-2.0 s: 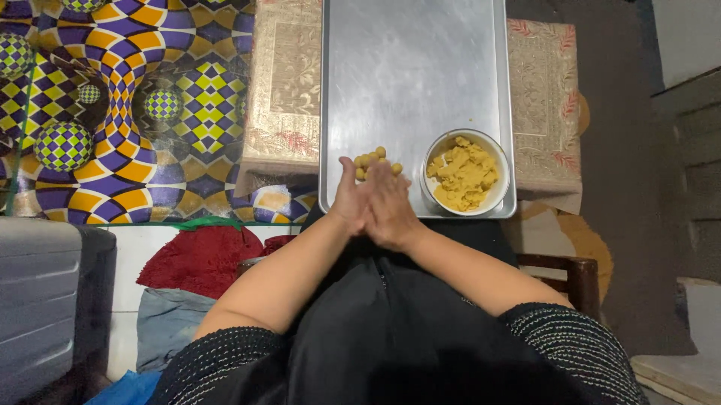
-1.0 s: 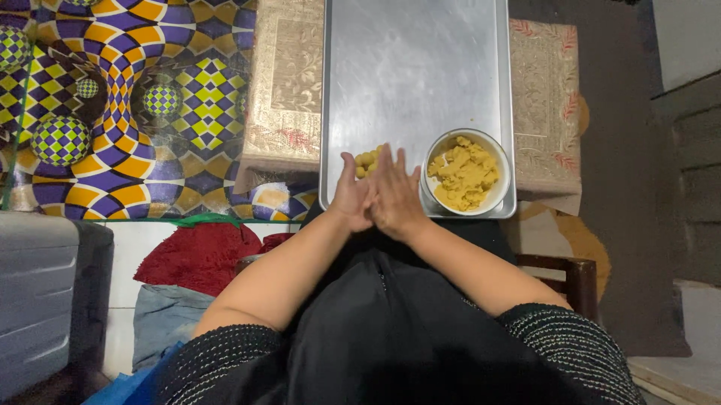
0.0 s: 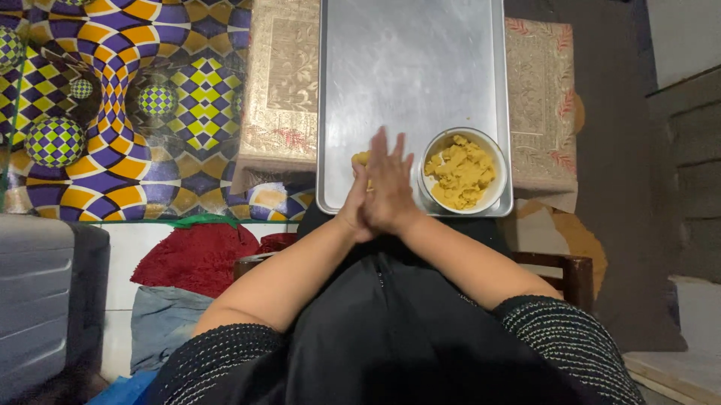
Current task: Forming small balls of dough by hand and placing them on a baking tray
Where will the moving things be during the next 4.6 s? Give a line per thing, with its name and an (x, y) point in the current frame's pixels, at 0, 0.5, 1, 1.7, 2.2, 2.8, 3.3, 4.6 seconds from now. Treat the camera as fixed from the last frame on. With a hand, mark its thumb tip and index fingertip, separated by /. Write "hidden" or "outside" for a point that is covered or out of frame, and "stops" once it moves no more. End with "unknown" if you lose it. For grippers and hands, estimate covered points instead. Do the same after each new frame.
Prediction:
small yellow dough ball: (370, 189) (394, 190) (394, 190) (394, 190) hidden hidden hidden hidden
small yellow dough ball: hidden hidden hidden (453, 158) (372, 196) (371, 193) hidden hidden
left hand: (352, 152)/(403, 156) (316, 142)/(350, 135) (349, 142)/(359, 143) (368, 156)/(375, 158) (366, 158)/(391, 169) (371, 163)/(391, 168) (342, 151)/(390, 155) (335, 150)/(390, 157)
right hand: (352, 194)/(381, 138) (434, 164)/(432, 154) (428, 179)/(434, 171) (455, 153)/(457, 151) (379, 200)/(373, 192) (385, 202)/(379, 185) (353, 210)/(357, 158) (348, 220)/(364, 163)

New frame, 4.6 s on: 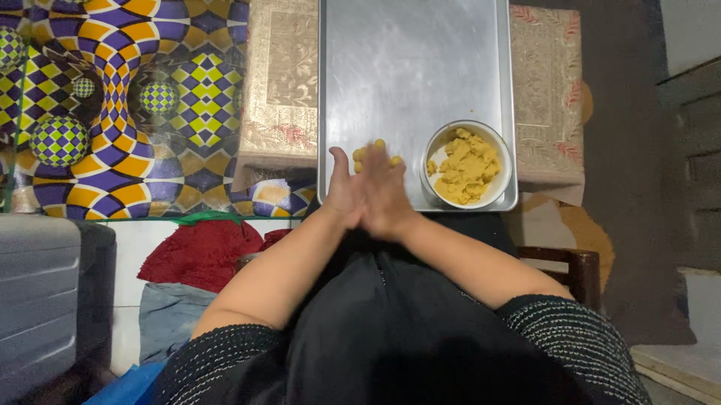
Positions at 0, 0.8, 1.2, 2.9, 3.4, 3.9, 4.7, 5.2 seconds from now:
left hand: (332, 147)/(388, 154) (336, 148)/(392, 159) (339, 144)/(394, 155) (410, 201)/(397, 181) (344, 153)/(387, 163) (334, 151)/(385, 160) (342, 148)/(381, 146) (335, 190)/(357, 158)
right hand: (346, 218)/(361, 160) (345, 235)/(357, 162) (344, 227)/(353, 165) (337, 212)/(352, 163) (339, 236)/(355, 168) (346, 223)/(357, 166) (346, 202)/(361, 147) (347, 211)/(353, 157)

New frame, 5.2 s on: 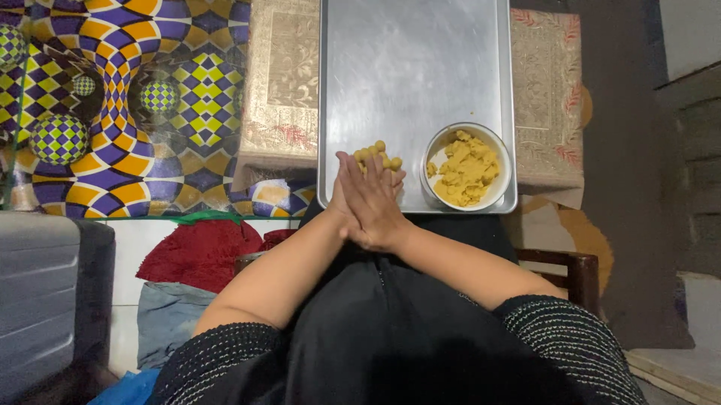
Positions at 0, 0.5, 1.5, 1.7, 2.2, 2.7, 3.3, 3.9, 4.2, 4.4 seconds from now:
left hand: (338, 191)/(360, 160) (339, 151)/(395, 159) (335, 149)/(401, 159) (349, 169)/(387, 155) (339, 150)/(401, 160) (339, 145)/(407, 160) (354, 153)/(403, 166) (342, 148)/(390, 154) (346, 151)/(398, 159) (338, 149)/(392, 154)
right hand: (350, 212)/(356, 158) (340, 235)/(351, 171) (368, 183)/(382, 142) (358, 195)/(371, 141) (388, 171)/(400, 125) (368, 189)/(389, 136) (351, 193)/(383, 140) (340, 228)/(349, 169) (361, 186)/(377, 141) (348, 230)/(351, 170)

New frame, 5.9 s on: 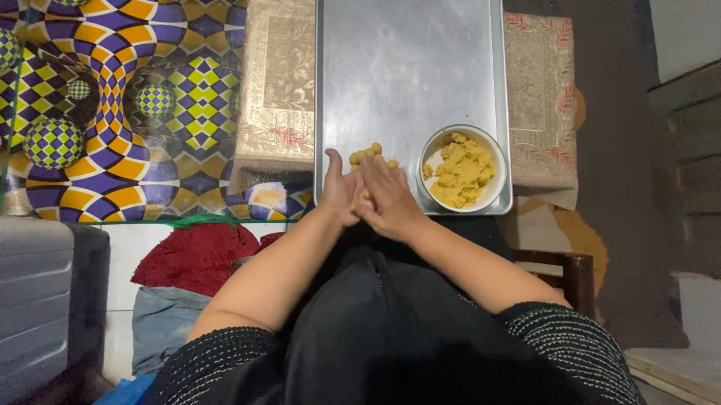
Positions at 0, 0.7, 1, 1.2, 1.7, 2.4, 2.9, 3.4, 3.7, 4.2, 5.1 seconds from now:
small yellow dough ball: (367, 195) (392, 153) stops
small yellow dough piece: (427, 171) (427, 171) (427, 173) (418, 176) (387, 184) hidden hidden hidden hidden hidden (371, 201)
left hand: (324, 148)/(381, 156) (354, 153)/(367, 162) (363, 159)/(370, 167) (364, 162)/(372, 168) (363, 156)/(388, 166) (331, 158)/(384, 164) (339, 161)/(388, 157) (328, 149)/(393, 160) (346, 171)/(385, 158) (344, 163)/(389, 168) (366, 158)/(398, 171)
right hand: (349, 210)/(358, 164) (431, 155)/(429, 140) (423, 184)/(421, 163) (421, 176)/(422, 172) (392, 187)/(386, 172) (357, 178)/(372, 143) (345, 209)/(367, 149) (336, 243)/(347, 176) (340, 223)/(358, 160) (344, 205)/(359, 155) (373, 194)/(371, 190)

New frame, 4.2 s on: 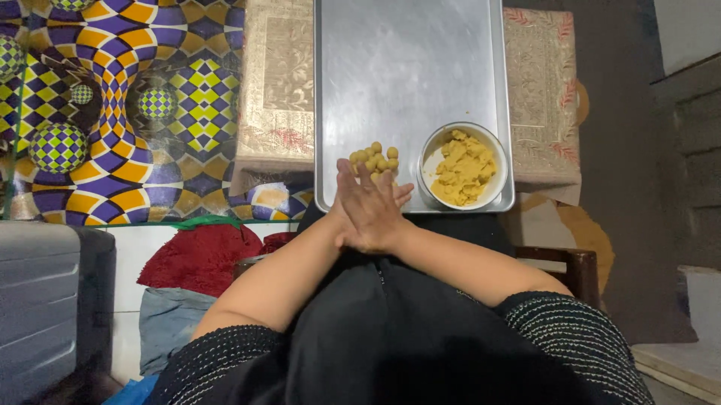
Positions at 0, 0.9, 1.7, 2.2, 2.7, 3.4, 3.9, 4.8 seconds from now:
left hand: (344, 162)/(389, 167) (365, 157)/(398, 170) (339, 154)/(393, 158) (363, 175)/(375, 161) (336, 158)/(396, 163) (344, 154)/(403, 165) (331, 153)/(393, 161) (361, 165)/(395, 167)
right hand: (344, 204)/(359, 155) (372, 193)/(370, 189) (356, 206)/(359, 147) (343, 210)/(358, 155) (344, 241)/(349, 178) (350, 192)/(370, 140) (356, 200)/(361, 147) (361, 188)/(377, 143)

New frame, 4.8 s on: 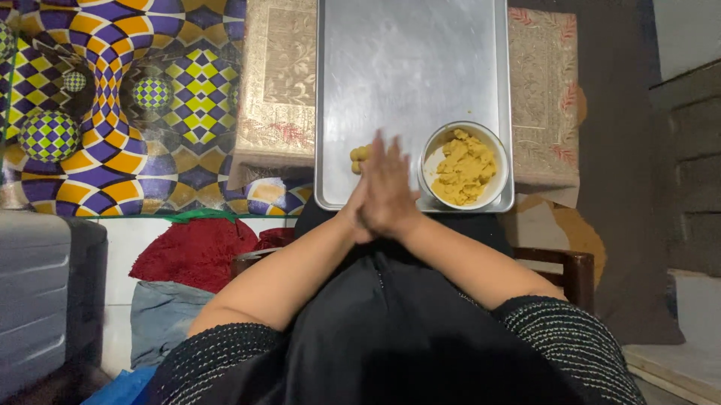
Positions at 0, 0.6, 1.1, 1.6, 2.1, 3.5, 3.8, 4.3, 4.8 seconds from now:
left hand: (363, 162)/(396, 165) (354, 164)/(387, 151) (339, 148)/(396, 160) (338, 147)/(398, 159) (333, 151)/(401, 160) (331, 146)/(398, 153) (353, 164)/(381, 146) (343, 147)/(398, 151) (336, 141)/(392, 148)
right hand: (362, 185)/(380, 140) (341, 231)/(352, 172) (348, 226)/(361, 166) (352, 212)/(364, 157) (364, 194)/(382, 135) (358, 199)/(376, 152) (346, 207)/(365, 151) (341, 214)/(357, 153) (345, 216)/(357, 156)

